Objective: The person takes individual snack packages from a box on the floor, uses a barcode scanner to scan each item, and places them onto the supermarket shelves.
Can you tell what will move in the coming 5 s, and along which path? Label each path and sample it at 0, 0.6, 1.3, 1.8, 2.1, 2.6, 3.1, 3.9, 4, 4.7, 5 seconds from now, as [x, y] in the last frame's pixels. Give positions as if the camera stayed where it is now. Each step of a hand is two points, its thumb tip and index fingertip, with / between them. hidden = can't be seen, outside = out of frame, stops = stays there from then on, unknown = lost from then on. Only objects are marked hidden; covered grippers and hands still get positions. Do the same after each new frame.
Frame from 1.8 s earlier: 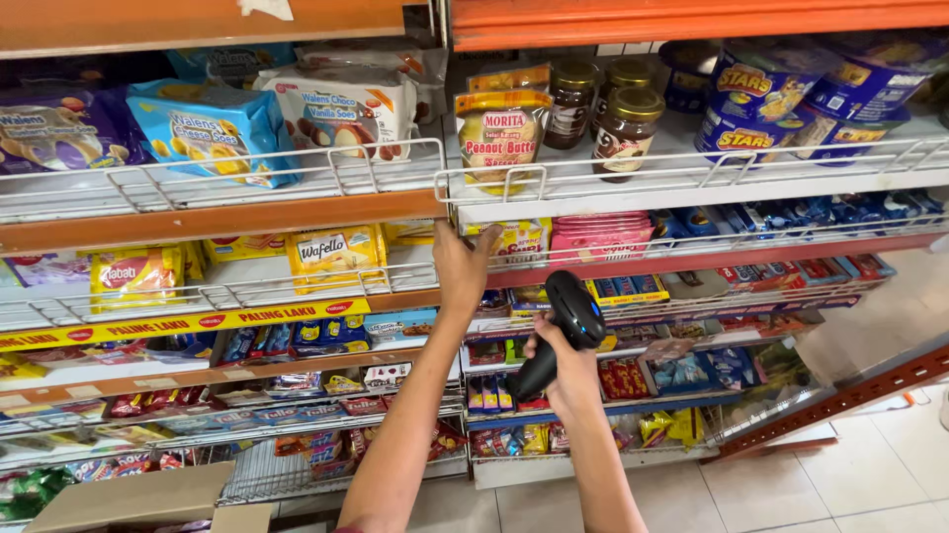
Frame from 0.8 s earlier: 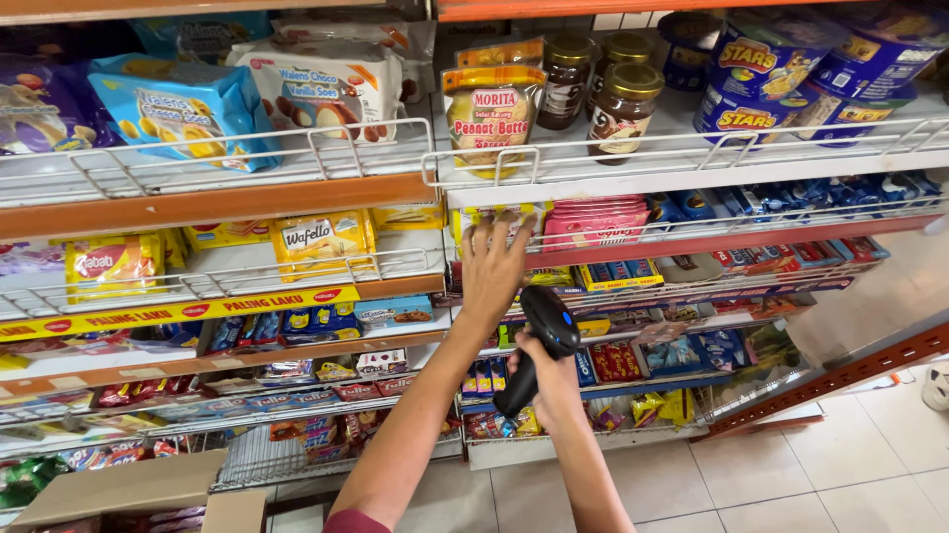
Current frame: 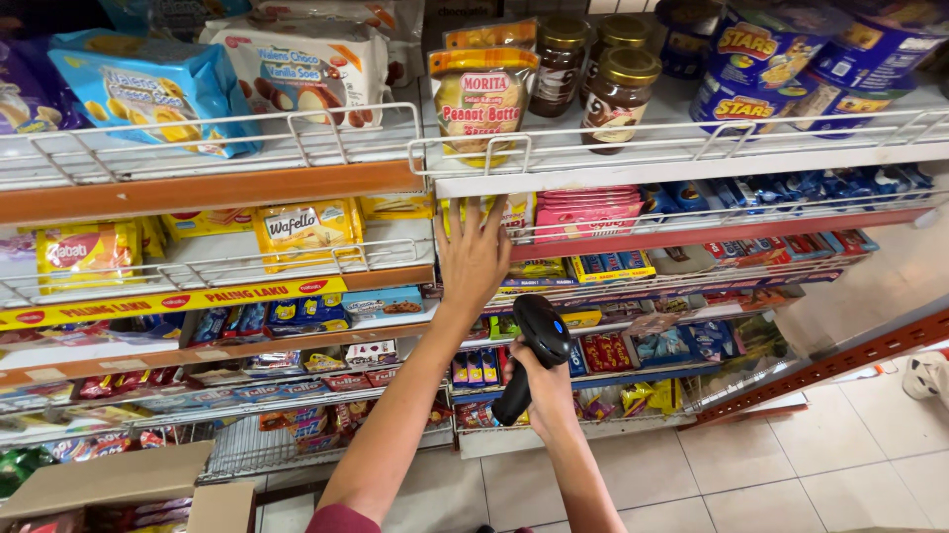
black barcode scanner: [535, 346] [526, 354] [362, 477] [250, 515] [242, 517] [237, 511] outside outside [187, 515] [426, 388] [504, 310]
yellow and white striped snack pack: [488, 216] [490, 195] stops
yellow and white striped snack pack: hidden outside outside outside [205, 501] [124, 524] [82, 520] [85, 497] [89, 486] [348, 378] [433, 285]
left hand: [503, 231]/[501, 191] [497, 263]/[484, 217] outside [247, 513]/[235, 491] [256, 509]/[245, 485] outside/[198, 505] outside/[159, 492] [127, 511]/[155, 472] [156, 508]/[152, 473] [349, 427]/[325, 376] [412, 317]/[378, 282]
right hand: [513, 348]/[520, 341] [504, 360]/[507, 351] [351, 499]/[352, 489] outside outside/[230, 532] outside/[236, 530] outside outside outside [392, 389]/[417, 368] [475, 299]/[492, 282]

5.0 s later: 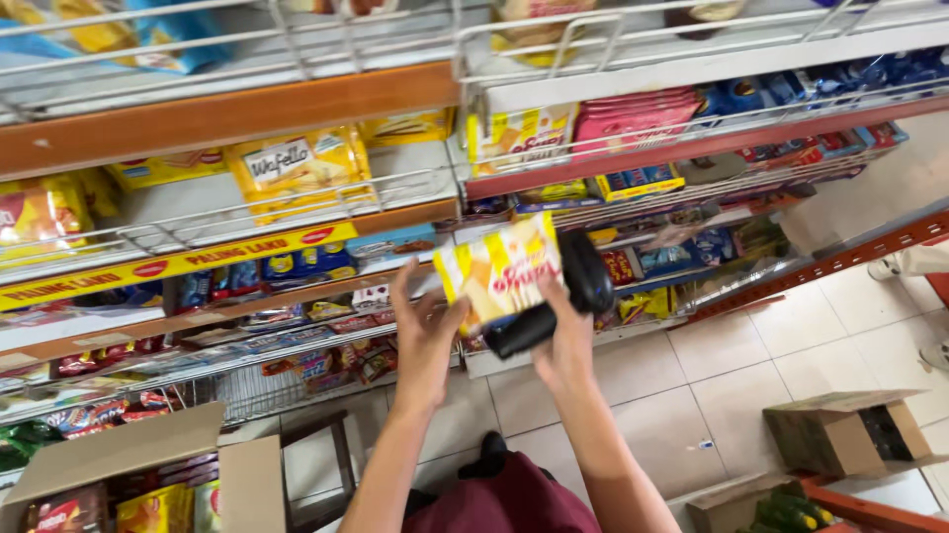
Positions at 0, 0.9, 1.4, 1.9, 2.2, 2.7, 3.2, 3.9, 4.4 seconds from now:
black barcode scanner: [571, 290] [622, 218] [618, 264] [608, 285] [548, 323] [377, 475] [284, 459] [266, 455] [221, 510]
yellow and white striped snack pack: [501, 272] [552, 180] [563, 178] [562, 171] [548, 150] stops
lime green Nabati wafer pack: [206, 508] [206, 508] [206, 508] [206, 508] [206, 508] [206, 508] [249, 487] [147, 501] outside
left hand: [466, 305]/[416, 262] [509, 162]/[455, 143] [546, 182]/[539, 157] [563, 186]/[564, 147] [499, 302]/[486, 280] [299, 522]/[278, 518] [280, 464]/[258, 446] [197, 491]/[153, 472] outside/[97, 485]
right hand: [541, 280]/[549, 255] [598, 202]/[603, 193] [590, 252]/[600, 245] [582, 275]/[592, 270] [526, 330]/[531, 310] [371, 501]/[369, 496] [274, 487]/[280, 477] [255, 480]/[259, 470] [224, 527]/[224, 494]

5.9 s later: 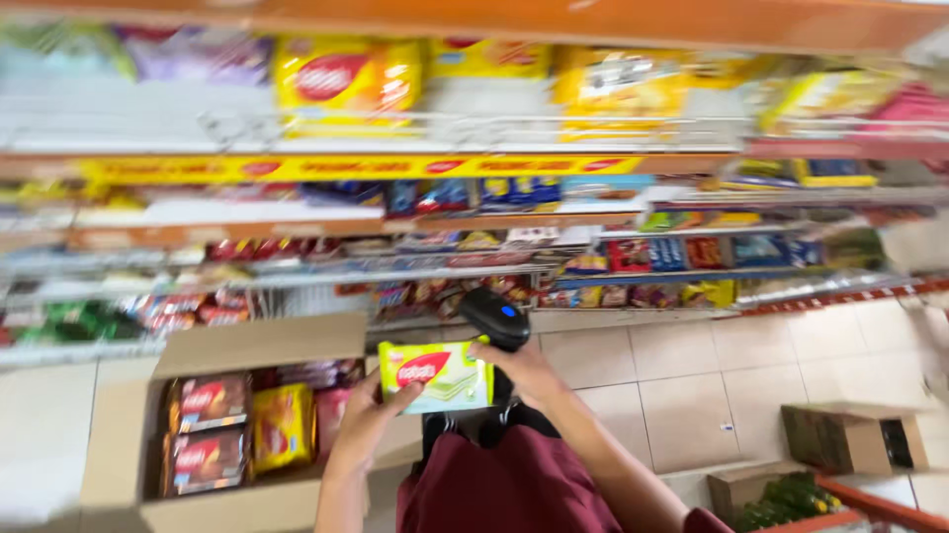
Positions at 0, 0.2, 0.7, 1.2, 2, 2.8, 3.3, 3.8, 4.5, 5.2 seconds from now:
black barcode scanner: [497, 329] [514, 320] [591, 277] [546, 286] [309, 287] [195, 251] [300, 325] [415, 404] [388, 399] [408, 411]
lime green Nabati wafer pack: [436, 376] [446, 356] [498, 292] [460, 293] outside [99, 137] outside hidden hidden hidden
yellow Nabati wafer pack: [282, 426] [282, 426] [282, 426] [282, 426] [282, 426] [282, 426] [282, 426] [282, 426] [282, 409] [309, 414]
left hand: [416, 387]/[415, 368] [428, 368]/[423, 347] [475, 307]/[456, 283] [446, 310]/[425, 285] outside [24, 127]/[1, 113] [133, 272]/[102, 250] [362, 432]/[356, 430] [327, 423]/[310, 399] [305, 415]/[319, 388]
right hand: [473, 352]/[468, 337] [488, 358]/[492, 318] [555, 300]/[562, 274] [527, 320]/[520, 297] [284, 327]/[289, 308] [170, 290]/[189, 269] [284, 355]/[293, 343] [415, 427]/[420, 420] [382, 426]/[392, 428] [396, 432]/[400, 430]

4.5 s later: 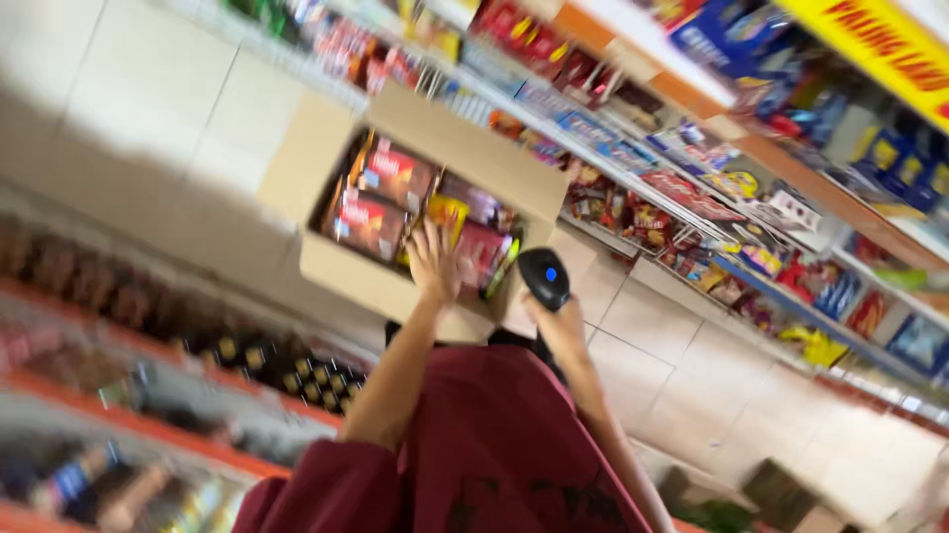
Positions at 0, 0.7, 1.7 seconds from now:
black barcode scanner: [544, 283] [556, 305] [617, 331]
yellow Nabati wafer pack: [439, 225] [486, 256] [591, 294]
left hand: [457, 258]/[455, 228] [468, 248]/[481, 229] [507, 260]/[551, 257]
right hand: [527, 302]/[531, 308] [536, 316]/[537, 314] [611, 353]/[627, 338]

